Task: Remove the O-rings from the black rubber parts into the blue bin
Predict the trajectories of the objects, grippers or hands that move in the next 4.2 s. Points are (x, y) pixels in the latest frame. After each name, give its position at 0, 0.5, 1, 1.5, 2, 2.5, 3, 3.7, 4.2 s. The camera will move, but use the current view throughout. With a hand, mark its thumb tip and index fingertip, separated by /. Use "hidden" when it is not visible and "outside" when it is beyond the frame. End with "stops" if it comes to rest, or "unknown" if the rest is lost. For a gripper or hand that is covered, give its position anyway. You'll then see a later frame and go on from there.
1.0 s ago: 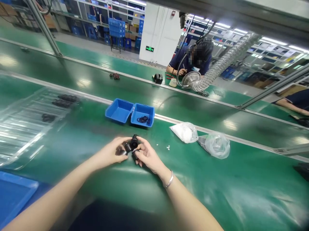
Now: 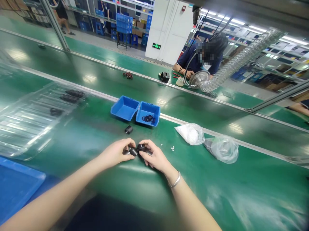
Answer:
black cylindrical rubber part: (128, 130) (128, 130) (128, 130) (128, 130) (128, 130) (128, 130) (128, 130) (128, 130) (135, 131)
black cylindrical rubber part: (133, 151) (132, 149) (130, 141) stops
black cylindrical rubber part: hidden (147, 150) (144, 151) (151, 146) (152, 144) (156, 143) (153, 143) (144, 147) (145, 144)
black cylindrical rubber part: hidden (125, 150) (118, 145) (115, 139) (117, 138) (124, 139) stops
black cylindrical rubber part: hidden hidden hidden hidden hidden hidden (108, 139) (118, 136) hidden
left hand: (133, 156)/(134, 149) (131, 153)/(134, 147) (122, 140)/(123, 139) (113, 134)/(118, 134) (120, 139)/(119, 134) (115, 135)/(116, 132) (108, 133)/(113, 136) (121, 144)/(123, 133) (133, 129)/(136, 123)
right hand: (140, 152)/(140, 145) (139, 150)/(139, 143) (138, 151)/(140, 141) (151, 144)/(148, 139) (153, 143)/(151, 138) (159, 137)/(155, 138) (153, 142)/(151, 139) (140, 151)/(141, 141) (140, 151)/(144, 138)

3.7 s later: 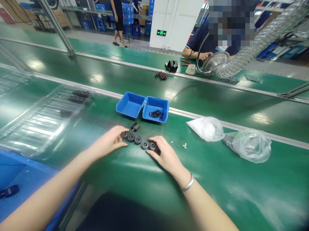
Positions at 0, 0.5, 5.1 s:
black cylindrical rubber part: (135, 127) (139, 130) (124, 134)
black cylindrical rubber part: (125, 135) hidden (121, 141)
left hand: (128, 143)/(130, 132) (140, 127)/(143, 120) (75, 217)/(93, 190)
right hand: (149, 150)/(149, 140) (149, 150)/(152, 136) (123, 205)/(119, 182)

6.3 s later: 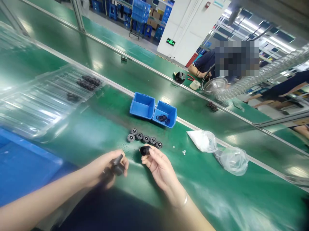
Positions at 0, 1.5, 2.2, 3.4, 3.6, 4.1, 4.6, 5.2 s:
black cylindrical rubber part: (145, 151) (137, 142) stops
black cylindrical rubber part: (118, 167) (135, 162) (146, 149) (144, 146) stops
black cylindrical rubber part: hidden hidden (123, 171) (129, 177) (130, 178) (151, 160) (159, 158) (151, 154)
black cylindrical rubber part: hidden hidden hidden hidden hidden (116, 175) (122, 175) (124, 170)
left hand: (125, 149)/(126, 166) (129, 161)/(132, 174) (128, 162)/(131, 168) (135, 186)/(136, 172) (136, 182)/(137, 172) (128, 162)/(131, 163) (129, 166)/(133, 166) (129, 173)/(134, 167)
right hand: (150, 150)/(145, 146) (133, 165)/(135, 154) (147, 153)/(148, 146) (121, 196)/(121, 175) (126, 188)/(125, 172) (155, 159)/(149, 151) (160, 156)/(161, 151) (153, 158)/(152, 150)

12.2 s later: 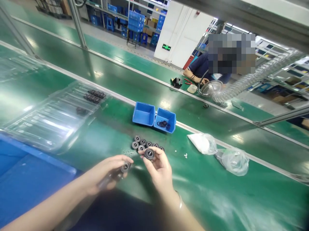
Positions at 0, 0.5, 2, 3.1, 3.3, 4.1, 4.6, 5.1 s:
black cylindrical rubber part: (149, 154) (136, 157) (130, 150) stops
black cylindrical rubber part: (125, 167) (117, 151) (142, 162) (138, 155) stops
black cylindrical rubber part: hidden (109, 158) (120, 159) (126, 172) (126, 171) (147, 162) (148, 160) (145, 158)
black cylindrical rubber part: hidden hidden hidden hidden hidden hidden (126, 185) (132, 180)
left hand: (126, 161)/(132, 161) (115, 145)/(122, 145) (120, 156)/(127, 156) (131, 174)/(135, 177) (132, 174)/(136, 176) (134, 170)/(131, 185) (134, 174)/(137, 180) (136, 179)/(140, 179)
right hand: (143, 161)/(146, 151) (136, 161)/(135, 151) (144, 163)/(143, 155) (139, 162)/(137, 152) (141, 168)/(139, 156) (148, 166)/(150, 157) (153, 162)/(153, 157) (148, 166)/(146, 157)

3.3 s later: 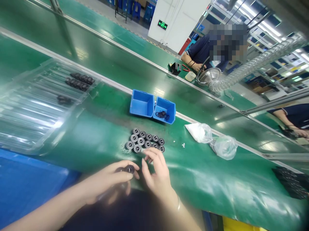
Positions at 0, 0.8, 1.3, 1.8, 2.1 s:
black cylindrical rubber part: (128, 170) (150, 157) (151, 154) (147, 152) (146, 153)
black cylindrical rubber part: hidden hidden (129, 183) (135, 177) (138, 178)
left hand: (135, 173)/(138, 172) (137, 168)/(134, 183) (137, 172)/(140, 176) (140, 177)/(142, 174) (140, 172)/(140, 186)
right hand: (143, 164)/(141, 152) (150, 160)/(152, 151) (156, 156)/(155, 150) (150, 160)/(148, 151) (143, 184)/(139, 170)

